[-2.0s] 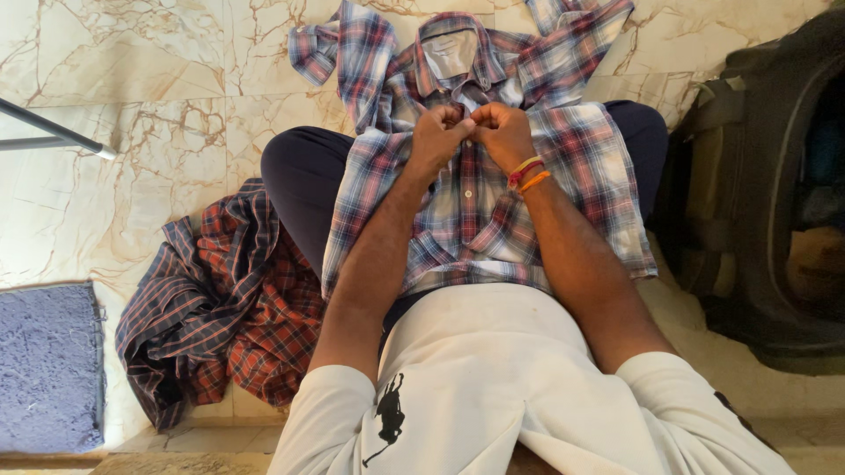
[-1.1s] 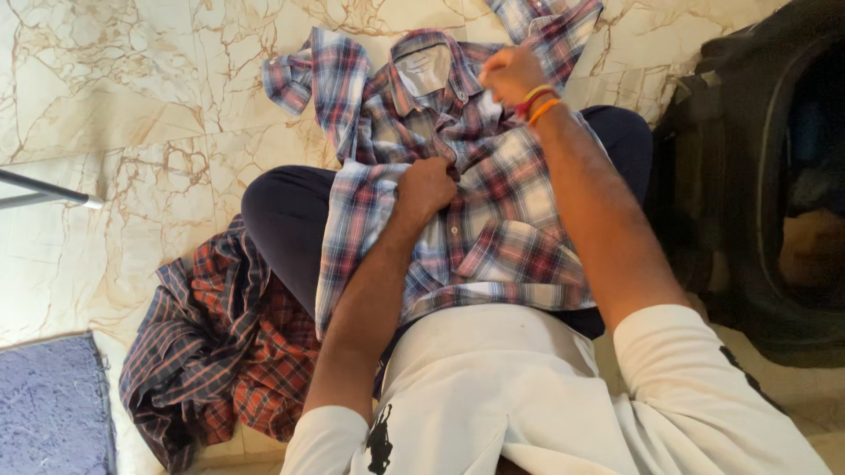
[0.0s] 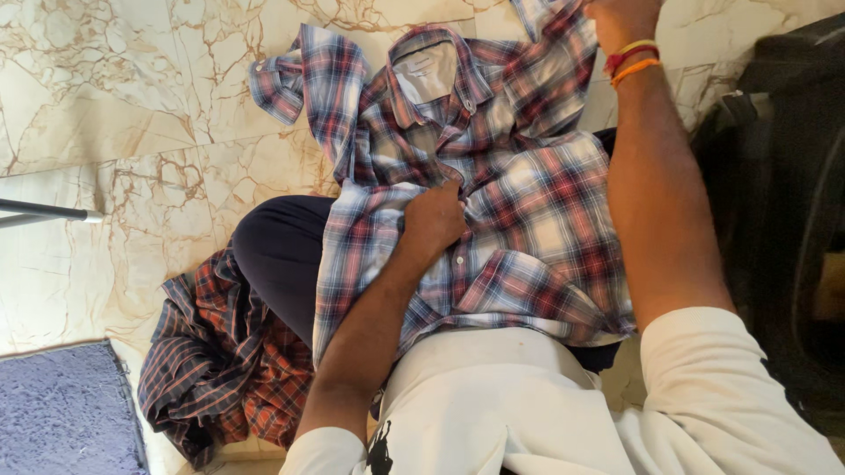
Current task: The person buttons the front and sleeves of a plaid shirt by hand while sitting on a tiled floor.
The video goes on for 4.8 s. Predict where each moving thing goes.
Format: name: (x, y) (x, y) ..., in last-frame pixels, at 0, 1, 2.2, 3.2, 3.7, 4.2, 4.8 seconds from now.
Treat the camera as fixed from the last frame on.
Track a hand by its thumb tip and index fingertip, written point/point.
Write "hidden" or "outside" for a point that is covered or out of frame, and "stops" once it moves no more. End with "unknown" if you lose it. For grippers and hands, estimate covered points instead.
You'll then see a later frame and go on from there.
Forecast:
blue, white and red plaid shirt: (473, 205) (446, 217) (446, 203) stops
left hand: (462, 206)/(452, 194) (423, 155)/(418, 133) (427, 140)/(415, 118) (442, 150)/(435, 127) (444, 148)/(435, 130) (437, 144)/(423, 137) (432, 139)/(424, 142)
right hand: (584, 3)/(590, 8) (447, 176)/(442, 169) (437, 143)/(431, 143) (455, 140)/(456, 121) (461, 132)/(458, 126) (461, 132)/(457, 130) (450, 142)/(451, 135)

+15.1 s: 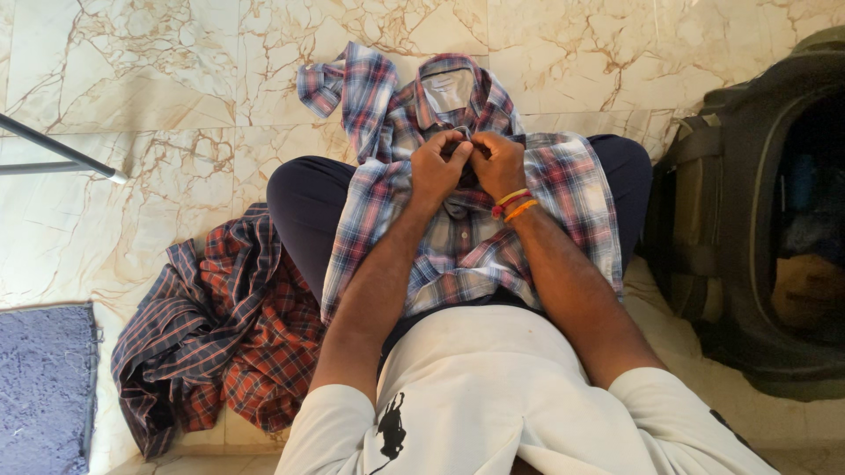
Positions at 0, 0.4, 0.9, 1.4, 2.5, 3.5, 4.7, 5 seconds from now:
left hand: (467, 144)/(459, 136) (459, 138)/(449, 130) (464, 148)/(463, 138) (455, 152)/(444, 126) (462, 148)/(457, 143) (461, 149)/(458, 144) (454, 152)/(455, 141) (441, 153)/(445, 143)
right hand: (471, 145)/(472, 139) (470, 146)/(473, 139) (472, 145)/(476, 139) (473, 146)/(473, 143) (473, 152)/(472, 144) (469, 154)/(471, 151) (451, 330)/(445, 293) (431, 448)/(413, 434)

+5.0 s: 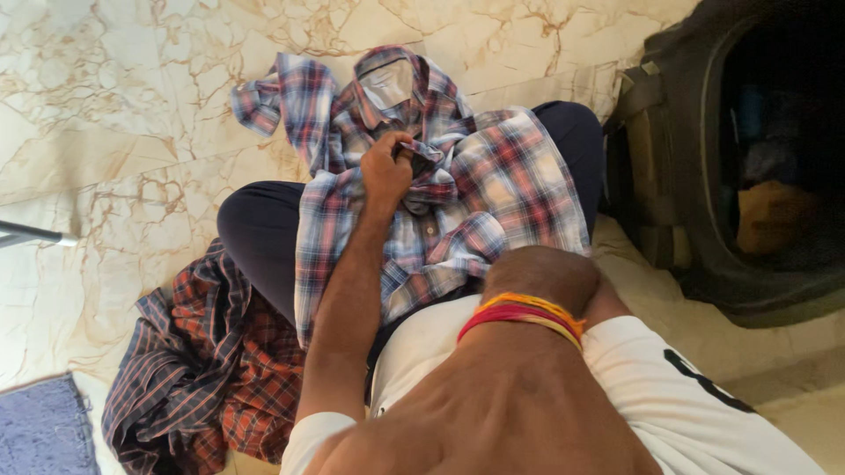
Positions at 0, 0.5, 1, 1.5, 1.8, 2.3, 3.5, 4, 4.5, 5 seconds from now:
left hand: (406, 150)/(408, 140) (414, 150)/(415, 142) (415, 151)/(415, 142) (427, 152)/(424, 140) (418, 148)/(419, 138) (423, 144)/(420, 130) stops
right hand: (393, 464)/(362, 457) outside (370, 441)/(344, 440) (428, 157)/(431, 119) (430, 165)/(433, 138) (434, 150)/(438, 143) stops

